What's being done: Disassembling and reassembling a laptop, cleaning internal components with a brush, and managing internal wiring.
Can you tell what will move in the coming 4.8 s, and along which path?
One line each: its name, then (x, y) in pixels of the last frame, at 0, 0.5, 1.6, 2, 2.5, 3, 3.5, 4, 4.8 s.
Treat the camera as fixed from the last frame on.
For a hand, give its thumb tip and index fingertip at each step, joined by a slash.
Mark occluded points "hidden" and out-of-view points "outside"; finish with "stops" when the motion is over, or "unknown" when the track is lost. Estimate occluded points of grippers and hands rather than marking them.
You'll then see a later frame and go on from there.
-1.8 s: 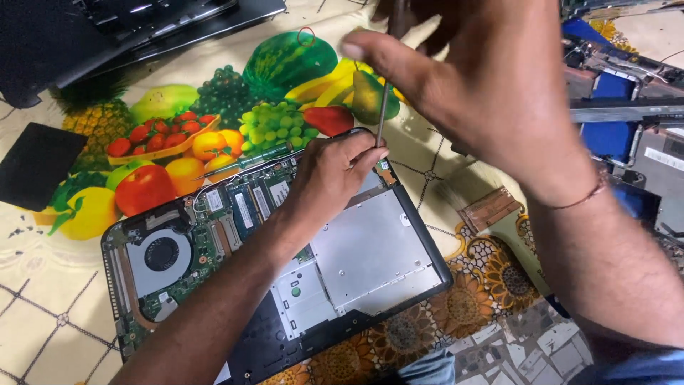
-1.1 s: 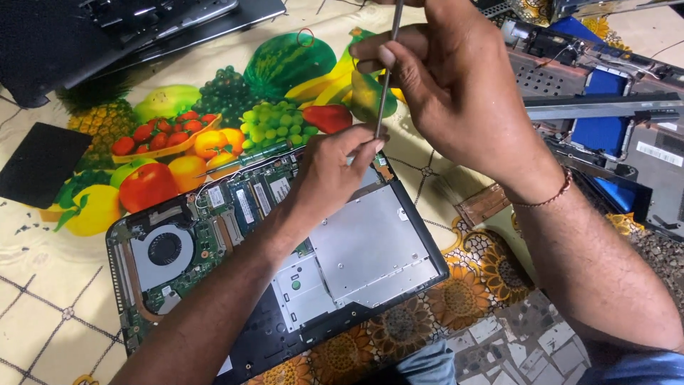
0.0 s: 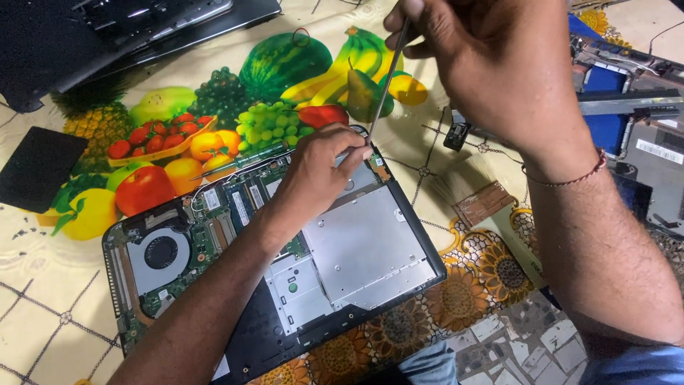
long screwdriver with red handle: (402, 37) (368, 96) (364, 133) stops
small circuit board with copper tab: (381, 169) (381, 169) (352, 186) (335, 265) (289, 301) (251, 311) (254, 222) (230, 236) (230, 235)
paintbrush with white and blue handle: (494, 214) (494, 214) (494, 214) (494, 214) (494, 214) (494, 214) (523, 209) (508, 204) (370, 256)
left hand: (369, 154)/(368, 144) (280, 69)/(278, 103) (291, 201)/(302, 196) (222, 321)/(235, 310) (217, 347)/(231, 326) (235, 331)/(249, 303) (245, 247)/(251, 214) (215, 271)/(228, 209) (217, 260)/(229, 220)
right hand: outside/(402, 29) (383, 109)/(380, 113) (362, 163)/(343, 163) (361, 254)/(336, 258) (312, 300)/(300, 287) (362, 291)/(349, 248) (538, 255)/(547, 241) (600, 252)/(570, 251) (374, 260)/(378, 248)

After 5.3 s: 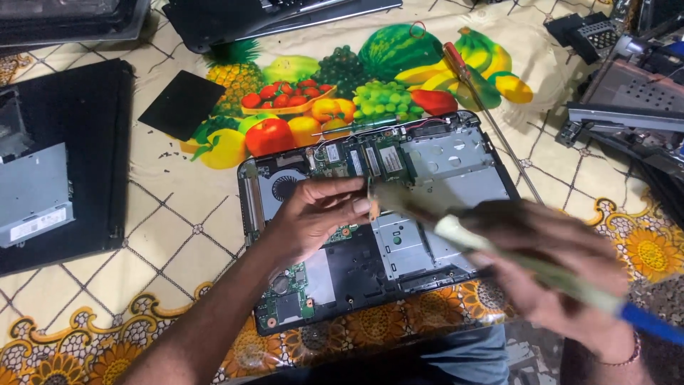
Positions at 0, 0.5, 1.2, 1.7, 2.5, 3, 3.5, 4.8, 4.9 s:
small circuit board with copper tab: (373, 201) (368, 179) (370, 187) (372, 192) (373, 181) (370, 185) (378, 187) (377, 201) (378, 206)
paintbrush with white and blue handle: (481, 244) (480, 264) (475, 249) (475, 233) (475, 265) (502, 239) (519, 235) (587, 205) (587, 205)
left hand: (363, 214)/(374, 187) (357, 205)/(368, 179) (370, 211)/(374, 177) (373, 211)/(376, 180) (363, 207)/(374, 172) (358, 209)/(341, 151) (364, 212)/(356, 165) (363, 205)/(379, 170) (361, 209)/(378, 181)
right hand: (490, 264)/(484, 242) (470, 274)/(456, 248) (463, 258)/(458, 233) (460, 244)/(456, 229) (457, 272)/(455, 263) (479, 236)/(493, 209) (508, 248)/(515, 227) (405, 233)/(395, 191) (401, 227)/(395, 194)

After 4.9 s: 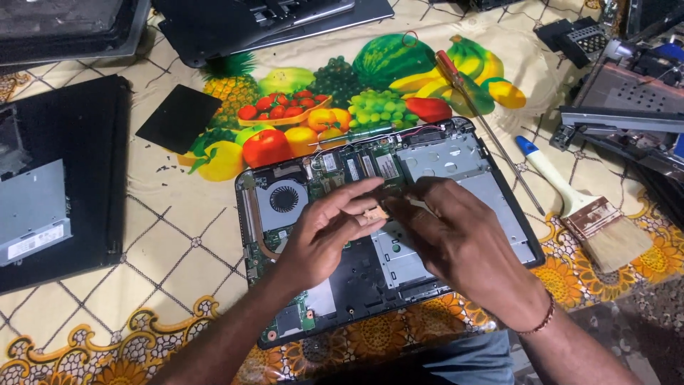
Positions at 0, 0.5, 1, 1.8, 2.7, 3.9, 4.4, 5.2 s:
small circuit board with copper tab: (374, 214) (388, 208) (372, 207) (475, 152) (482, 153) hidden (511, 166) (471, 145)
left hand: (358, 216)/(374, 189) (379, 226)/(384, 207) (365, 215)/(377, 194) (466, 144)/(475, 141) (472, 139)/(484, 127) (503, 169)/(539, 163) (510, 197)/(541, 183) (464, 134)/(467, 125)
right hand: (398, 234)/(391, 201) (406, 216)/(394, 209) (443, 303)/(423, 276) (562, 233)/(554, 225) (530, 212)/(526, 200) (552, 184)/(539, 176) (517, 183)/(509, 165) (582, 178)/(579, 172)

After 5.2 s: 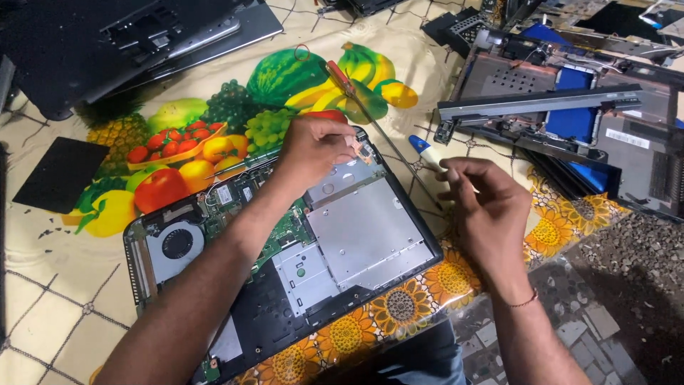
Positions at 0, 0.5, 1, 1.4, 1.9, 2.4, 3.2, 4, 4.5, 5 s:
small circuit board with copper tab: (362, 152) (372, 158) (380, 158) (378, 145) (375, 149) (377, 165) (376, 150) (377, 152) (379, 160) (381, 162)
left hand: (351, 143)/(355, 132) (354, 143)/(355, 136) (356, 144)/(360, 132) (357, 153)/(361, 144) (362, 157)/(361, 146) (361, 152)/(364, 136) (369, 168)/(368, 153) (360, 142)/(367, 130) (359, 146)/(367, 143) (360, 148)/(369, 153)
right hand: (450, 173)/(447, 168) (440, 178)/(437, 172) (439, 178)/(434, 171) (409, 178)/(405, 157) (381, 153)/(380, 146) (382, 179)/(373, 167) (385, 172)/(380, 152) (392, 164)/(383, 164) (387, 171)/(377, 169) (392, 174)/(380, 169)

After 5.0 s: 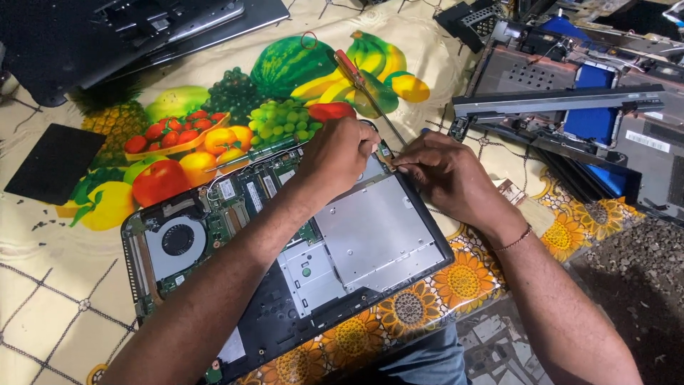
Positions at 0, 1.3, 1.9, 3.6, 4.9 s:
long screwdriver with red handle: (386, 119) (386, 119) (386, 119) (415, 99) (400, 80)
left hand: (370, 144)/(378, 149) (370, 146)/(380, 147) (366, 147)/(374, 155) (125, 252)/(141, 234) (22, 244)/(31, 241)
right hand: (404, 173)/(391, 168) (402, 181)/(390, 172) (399, 181)/(389, 173) (445, 118)/(448, 118) (385, 74)/(386, 83)

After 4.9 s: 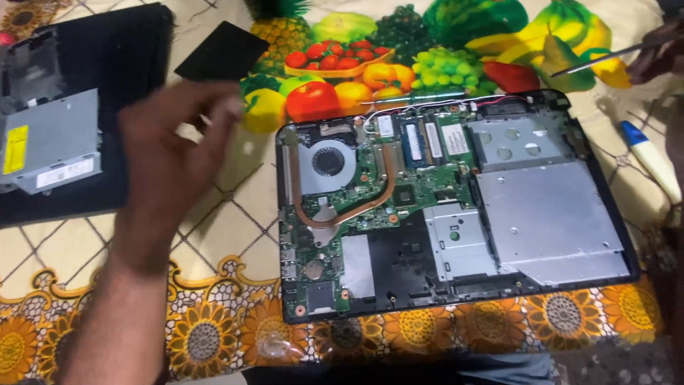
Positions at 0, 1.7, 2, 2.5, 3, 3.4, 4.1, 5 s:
long screwdriver with red handle: (657, 43) outside outside outside outside outside outside outside
right hand: (659, 25)/(630, 44) outside outside outside outside outside outside outside

